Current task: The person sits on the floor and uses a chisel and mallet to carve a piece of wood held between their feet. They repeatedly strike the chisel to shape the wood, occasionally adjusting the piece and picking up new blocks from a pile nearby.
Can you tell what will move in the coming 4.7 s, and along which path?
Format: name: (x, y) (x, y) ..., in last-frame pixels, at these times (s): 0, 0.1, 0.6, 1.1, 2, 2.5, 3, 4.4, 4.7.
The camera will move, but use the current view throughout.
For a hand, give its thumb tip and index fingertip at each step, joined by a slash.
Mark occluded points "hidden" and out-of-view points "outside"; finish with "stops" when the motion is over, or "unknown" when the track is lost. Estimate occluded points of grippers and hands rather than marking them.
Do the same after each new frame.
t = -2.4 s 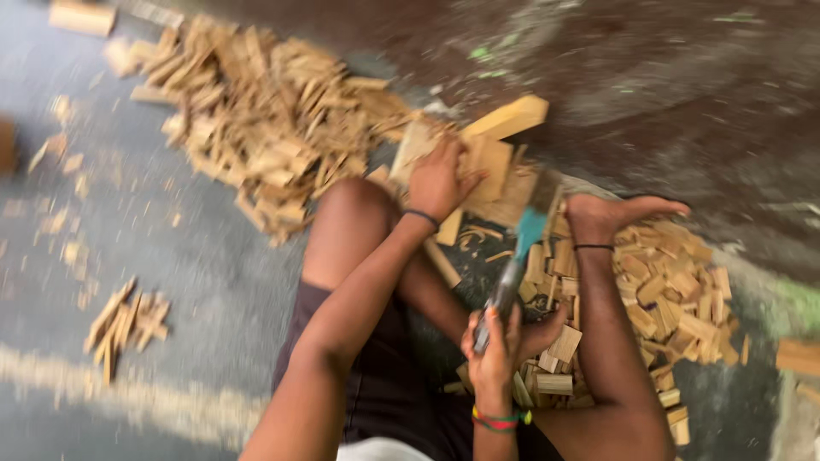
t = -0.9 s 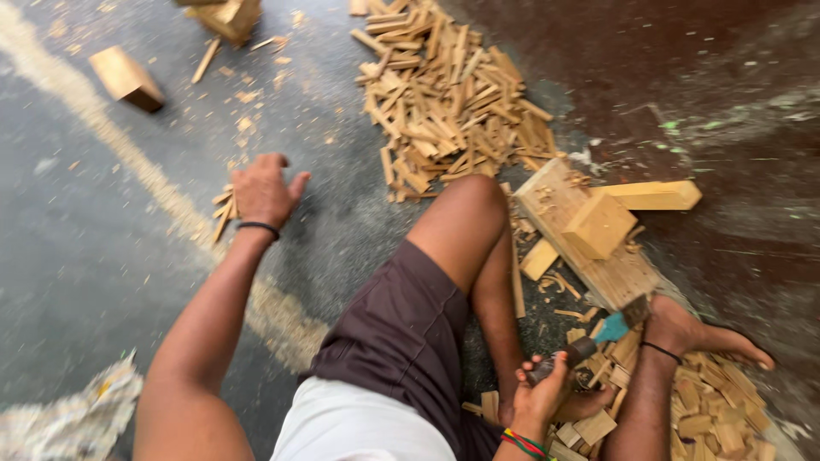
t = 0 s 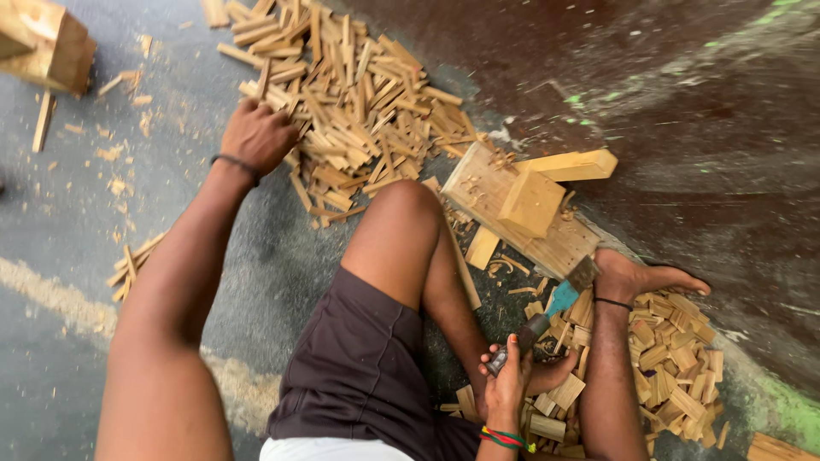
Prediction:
chisel with teal blade and dark handle: (545, 318) (544, 320) (554, 321) (546, 314) (528, 306) (528, 306) (529, 307) (521, 299) (521, 291)
thin wooden stick: (264, 81) (266, 86) (428, 148) (561, 198) (569, 202) (570, 205) (567, 203) (577, 192) (577, 192)
left hand: (292, 139)/(288, 140) (288, 135)/(283, 136) (504, 187)/(489, 171) (548, 206)/(533, 196) (525, 226)/(545, 195) (541, 223)/(549, 188) (537, 222)/(549, 184) (576, 304)/(557, 292) (571, 295)/(553, 282)
right hand: (514, 337)/(514, 337) (514, 342)/(515, 341) (519, 345)/(519, 346) (517, 343)/(514, 347) (500, 337)/(500, 339) (504, 340)/(501, 339) (507, 344)/(530, 332) (505, 350)/(517, 330) (507, 337)/(520, 318)

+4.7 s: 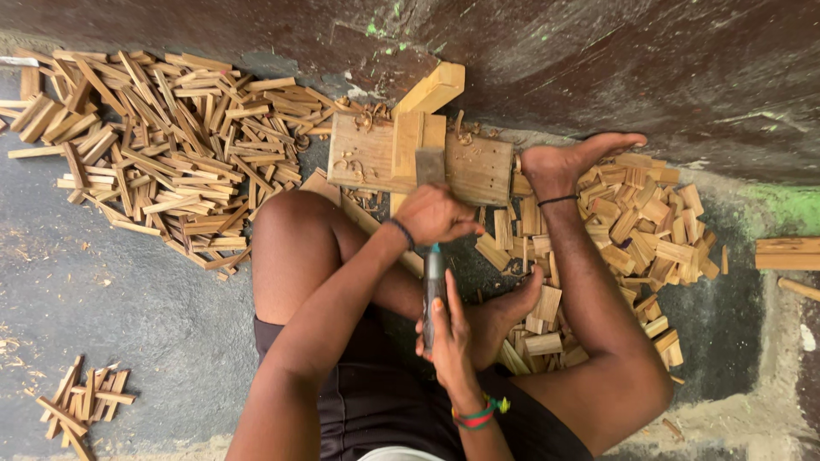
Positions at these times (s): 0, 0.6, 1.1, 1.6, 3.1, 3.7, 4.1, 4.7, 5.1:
chisel with teal blade and dark handle: (433, 248) (428, 228) (431, 215) (430, 194) (474, 249) (473, 249) (475, 248) (422, 244) (421, 232)
thin wooden stick: (423, 134) (423, 134) hidden hidden (403, 133) (407, 133) (412, 131) stops
left hand: (480, 231)/(460, 224) (478, 211)/(452, 204) (483, 208)/(462, 201) (479, 176)/(460, 172) (394, 155)/(378, 139) (404, 137)/(387, 145) (419, 134)/(392, 139) (480, 229)/(470, 199) (468, 206)/(438, 201)
right hand: (437, 301)/(448, 272) (419, 283)/(441, 252) (429, 269)/(445, 237) (425, 246)/(442, 217) (468, 292)/(483, 271) (470, 293)/(481, 277) (466, 291)/(481, 271) (420, 298)/(435, 270) (418, 287)/(435, 258)

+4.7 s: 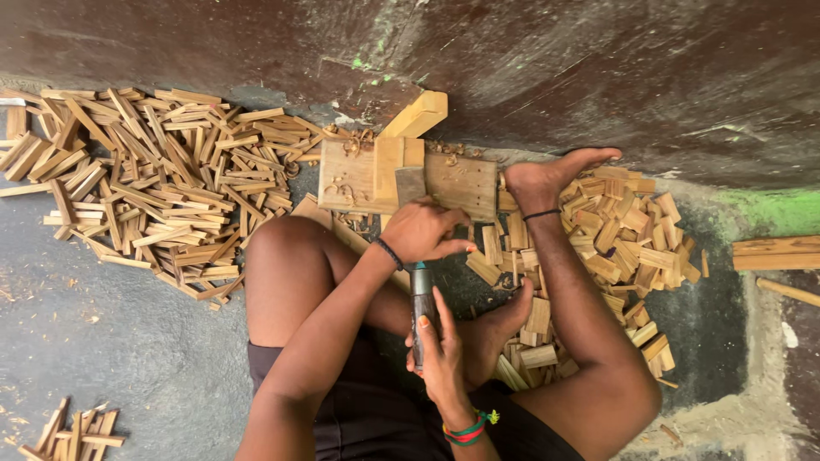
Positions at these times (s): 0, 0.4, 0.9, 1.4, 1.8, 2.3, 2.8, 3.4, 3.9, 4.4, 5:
chisel with teal blade and dark handle: (419, 265) (417, 254) (401, 225) (464, 239) (471, 257) (455, 260) (459, 262) (434, 278) (429, 279) (426, 275) (428, 233)
left hand: (474, 247)/(462, 219) (460, 225)/(431, 223) (466, 205)/(437, 199) (418, 198)/(401, 180) (408, 193)/(398, 167) (411, 196)/(405, 177) (412, 195)/(399, 156) (480, 265)/(469, 247) (469, 255)/(454, 249) (464, 248)/(448, 246) (464, 207)/(447, 206)
right hand: (422, 319)/(433, 289) (419, 308)/(433, 278) (393, 278)/(416, 250) (461, 288)/(468, 266) (468, 302)/(476, 279) (455, 301)/(466, 278) (460, 303)/(470, 282) (440, 333)/(450, 302) (439, 331)/(442, 302) (430, 330)/(438, 299) (433, 287)/(442, 259)

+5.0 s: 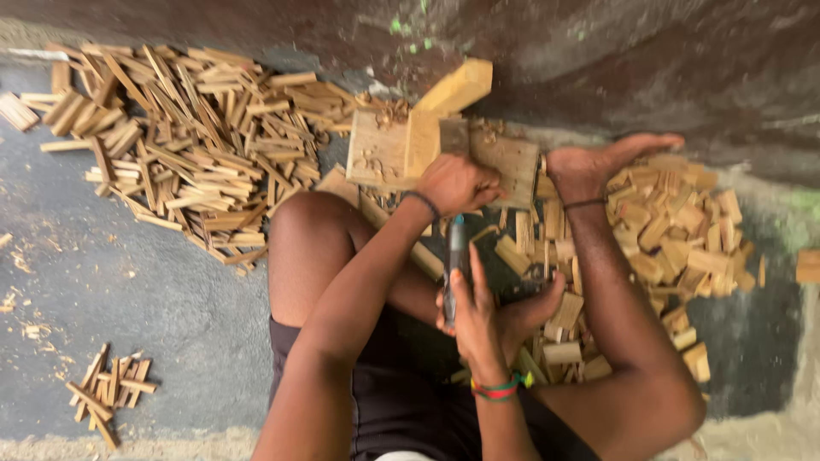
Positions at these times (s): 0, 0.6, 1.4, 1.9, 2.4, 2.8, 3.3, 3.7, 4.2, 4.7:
chisel with teal blade and dark handle: (457, 220) (486, 228) (489, 265) (478, 267) (466, 267) (463, 262) (461, 216) (471, 223) (487, 275) (484, 273)
left hand: (500, 196)/(481, 194) (497, 218)/(489, 208) (438, 171)/(423, 139) (478, 196)/(456, 158) (511, 243)/(492, 239) (506, 239)/(488, 235) (508, 185)/(482, 182) (501, 197)/(489, 188) (445, 176)/(443, 143) (444, 168)/(441, 145)
right hand: (457, 278)/(468, 249) (493, 280)/(497, 251) (490, 317)/(502, 288) (479, 322)/(492, 291) (469, 324)/(481, 292) (462, 321)/(478, 289) (459, 272)/(475, 242) (474, 278)/(486, 247) (486, 323)/(502, 298) (482, 321)/(494, 296)

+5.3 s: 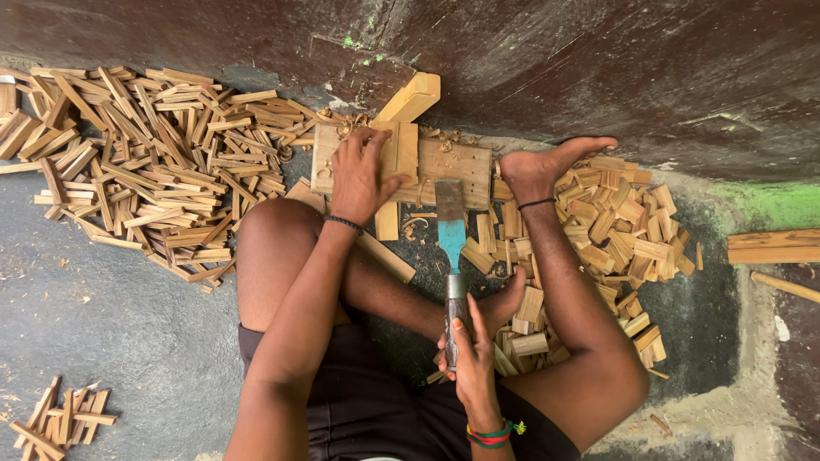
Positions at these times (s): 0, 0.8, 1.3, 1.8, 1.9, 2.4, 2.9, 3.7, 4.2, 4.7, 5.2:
chisel with teal blade and dark handle: (455, 273) (423, 265) (421, 253) (417, 249) (417, 246) (405, 214) (463, 240) (438, 245) (438, 256) (438, 258) (418, 261)
left hand: (411, 180)/(388, 131) (467, 242)/(455, 227) (461, 225)/(433, 223) (458, 220)/(431, 218) (458, 216)/(431, 214) (453, 185)/(428, 180) (398, 181)/(384, 156) (388, 174)/(379, 150) (389, 169)/(372, 154) (423, 189)/(393, 139) (461, 241)/(441, 236)
right hand: (455, 320)/(469, 294) (431, 319)/(442, 289) (422, 309)/(438, 280) (415, 306)/(431, 276) (413, 303)/(431, 274) (398, 263)/(416, 236) (464, 285)/(465, 262) (442, 289)/(449, 265) (443, 299)/(450, 275) (439, 311)/(451, 283) (428, 314)/(432, 286)

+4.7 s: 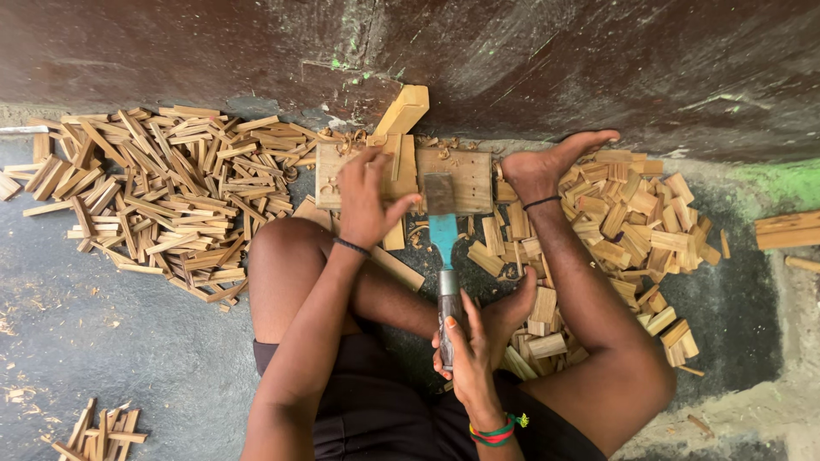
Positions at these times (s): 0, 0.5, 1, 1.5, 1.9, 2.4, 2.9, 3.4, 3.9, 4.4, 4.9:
chisel with teal blade and dark handle: (446, 268) (425, 272) (423, 270) (419, 264) (418, 230) (424, 229) (474, 264) (473, 262) (472, 257) stops
thin wooden stick: (396, 158) (396, 158) (396, 158) (396, 158) (396, 158) (396, 158) (394, 161) (401, 161) (384, 158) (303, 141) (143, 360)
left hand: (422, 200)/(389, 154) (465, 248)/(445, 245) (459, 241)/(439, 239) (455, 236)/(435, 234) (457, 208)/(432, 206) (462, 200)/(446, 198) (413, 193)/(384, 171) (420, 182)/(388, 177) (382, 177)/(371, 180) (302, 178)/(297, 183) (147, 393)/(140, 392)
right hand: (450, 320)/(462, 292) (438, 324)/(441, 296) (432, 323)/(439, 293) (424, 318)/(433, 287) (421, 283)/(429, 254) (437, 271)/(438, 248) (476, 305)/(483, 284) (471, 305)/(478, 290) (469, 301)/(475, 287) (470, 294)/(472, 285) (472, 289)/(470, 287)

